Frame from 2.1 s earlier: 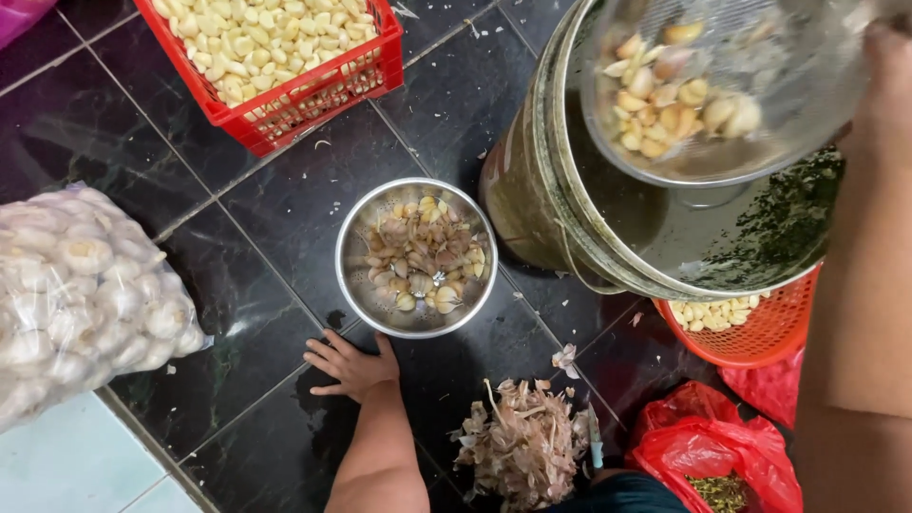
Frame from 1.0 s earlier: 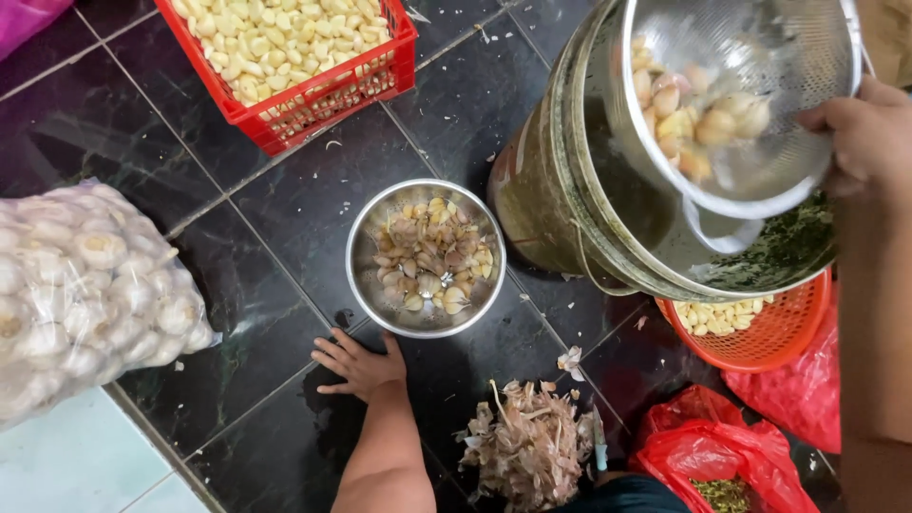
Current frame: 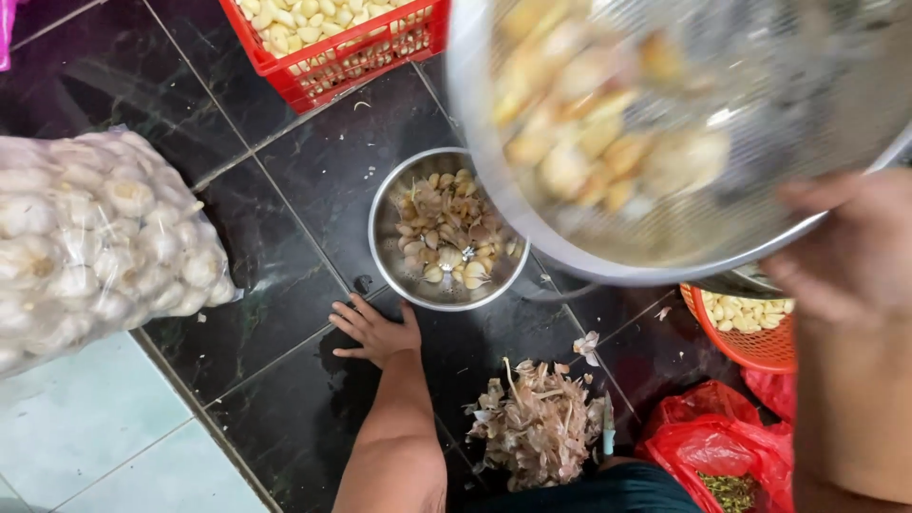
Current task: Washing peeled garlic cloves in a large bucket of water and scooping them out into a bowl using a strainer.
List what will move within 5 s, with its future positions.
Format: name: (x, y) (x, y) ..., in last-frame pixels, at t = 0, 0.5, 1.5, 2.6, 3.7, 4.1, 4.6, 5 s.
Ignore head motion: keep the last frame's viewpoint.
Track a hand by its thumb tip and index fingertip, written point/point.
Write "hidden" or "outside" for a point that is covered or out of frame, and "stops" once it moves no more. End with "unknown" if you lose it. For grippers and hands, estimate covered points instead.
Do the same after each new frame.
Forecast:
metal mesh strainer: (684, 100) (452, 201) (466, 226) (830, 89) (700, 163) (653, 189) (633, 181) (649, 192)
left hand: (403, 305)/(351, 295) (403, 301)/(355, 294) (405, 299)/(355, 292) (406, 312)/(352, 305) (403, 319)/(351, 310) (402, 317)/(350, 308) (398, 322)/(349, 308) (399, 324)/(350, 310)
right hand: (784, 230)/(780, 142) (546, 262)/(559, 189) (524, 222)/(520, 204) outside (742, 106)/(777, 94) (707, 135)/(708, 145) (705, 146)/(675, 119) (702, 136)/(698, 135)

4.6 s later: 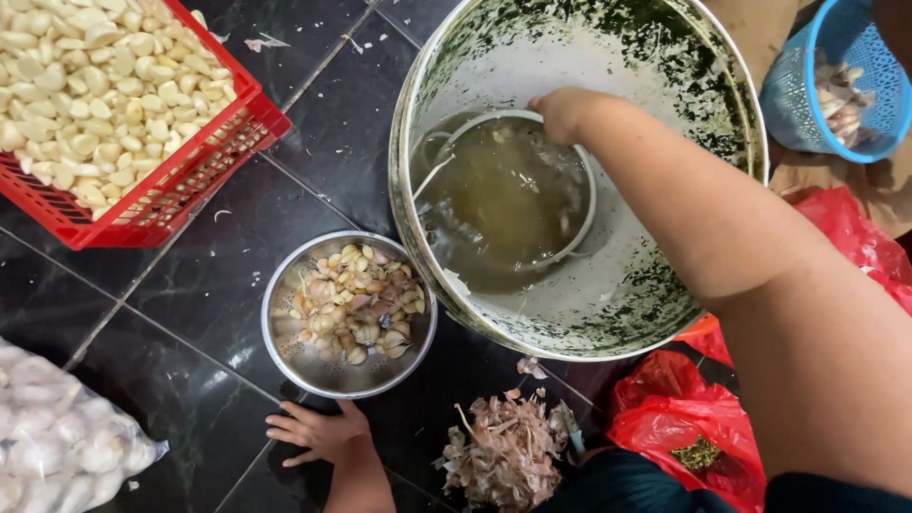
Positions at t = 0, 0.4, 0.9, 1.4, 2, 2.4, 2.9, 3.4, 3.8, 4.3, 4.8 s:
metal mesh strainer: (510, 192) (532, 194) (499, 209) (530, 185) (501, 212) (512, 203) (552, 170) (547, 198) (518, 196) (524, 189) (611, 122)
right hand: (563, 142)/(530, 117) (561, 126)/(559, 123) (550, 159)/(528, 154) (564, 119)/(562, 127) (548, 167)/(532, 164) (561, 153)/(539, 137) (595, 102)/(563, 88) (576, 142)/(572, 139) (570, 144)/(553, 145) (576, 143)/(539, 114) (699, 60)/(731, 37)

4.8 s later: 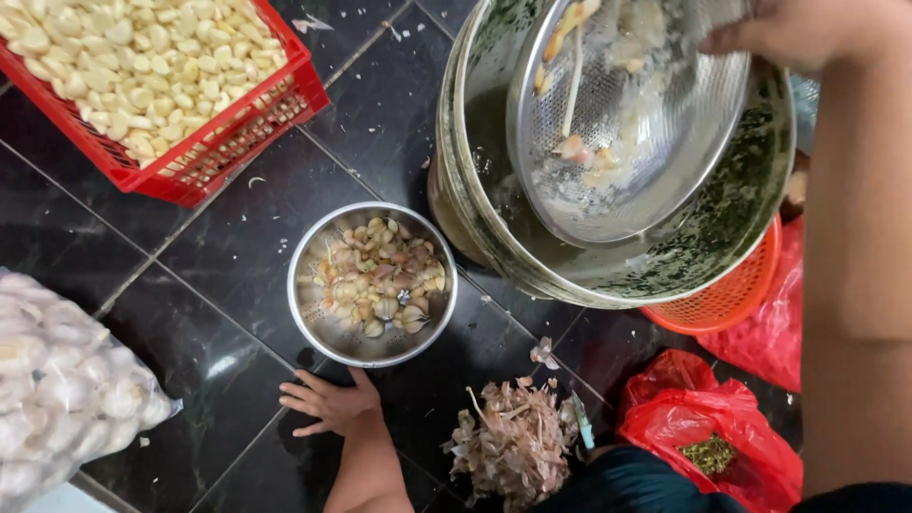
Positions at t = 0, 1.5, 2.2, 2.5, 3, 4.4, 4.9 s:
metal mesh strainer: (630, 107) (608, 65) (626, 18) (649, 14) outside (700, 43) (681, 54)
right hand: (714, 46)/(743, 29) (704, 63)/(702, 31) (727, 50)/(726, 12) (742, 37)/(733, 15) (732, 73)/(727, 67) (831, 96)/(832, 31) (811, 68)/outside

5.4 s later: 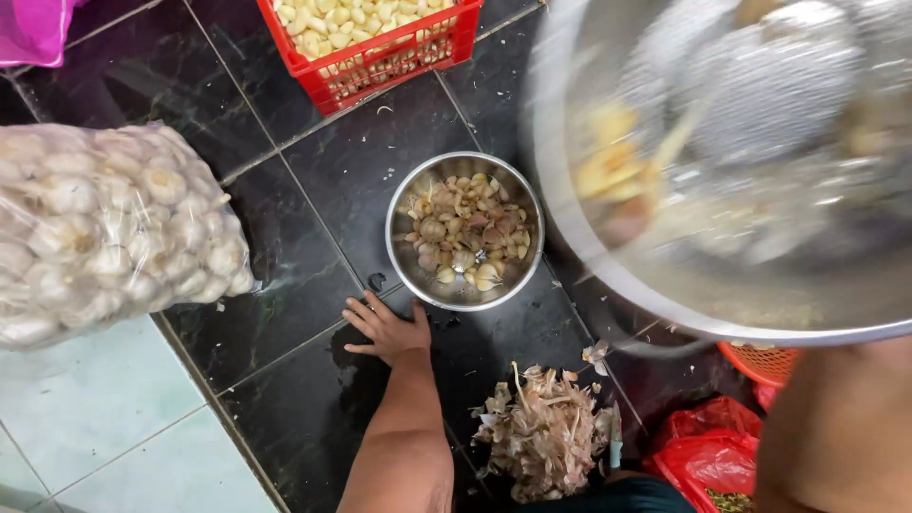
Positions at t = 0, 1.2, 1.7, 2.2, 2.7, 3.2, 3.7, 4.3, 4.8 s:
metal mesh strainer: hidden (577, 217) outside (714, 137) (678, 182) (637, 200) (680, 192) (636, 201) (689, 165)

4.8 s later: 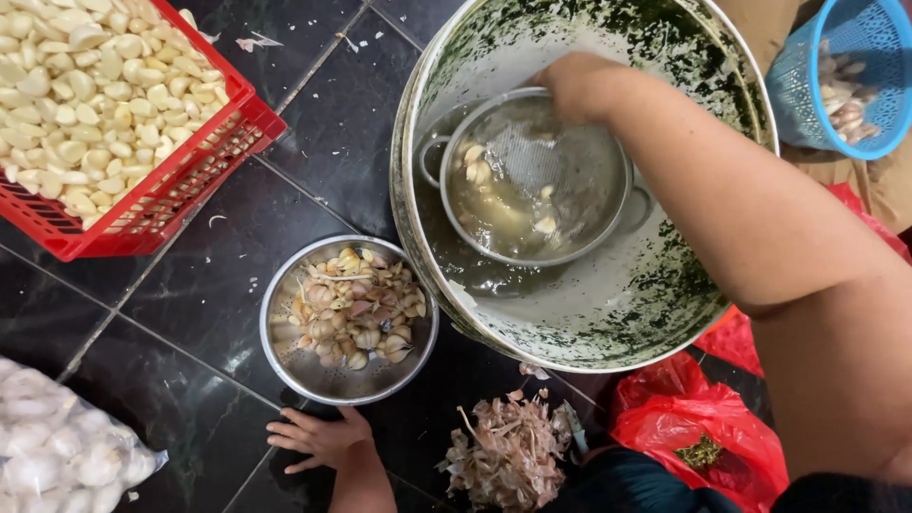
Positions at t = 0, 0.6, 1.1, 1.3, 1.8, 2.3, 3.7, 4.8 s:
metal mesh strainer: (536, 177) (504, 209) (511, 213) (526, 199) (568, 151) (587, 166) (622, 132) hidden
right hand: (543, 137)/(528, 102) (539, 160)/(537, 152) (544, 155)/(521, 147) (554, 136)/(518, 120) (622, 79)/(596, 59) (707, 113)/(696, 101) (785, 109)/(756, 52) unknown

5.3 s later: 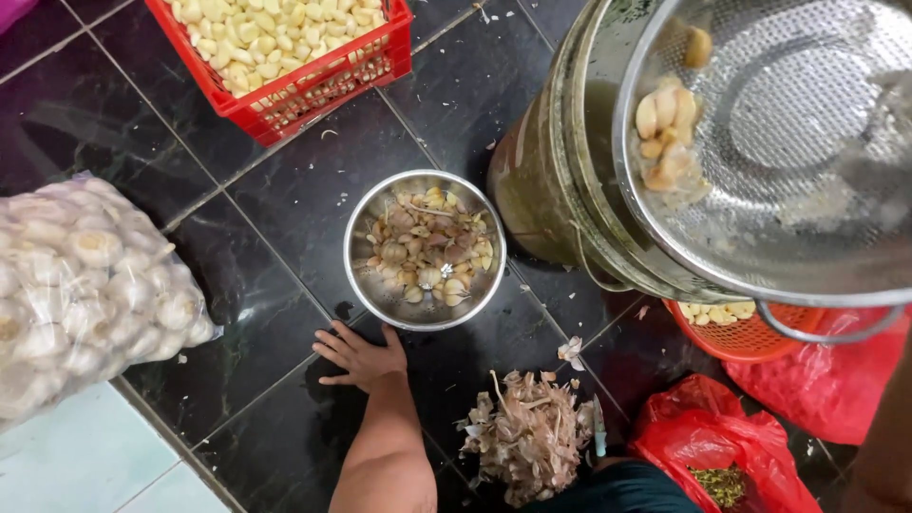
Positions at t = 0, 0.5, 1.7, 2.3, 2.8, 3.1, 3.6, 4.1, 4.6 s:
metal mesh strainer: hidden hidden (567, 249) (452, 248) (669, 234) (694, 181) (722, 122) (633, 175) (646, 164)

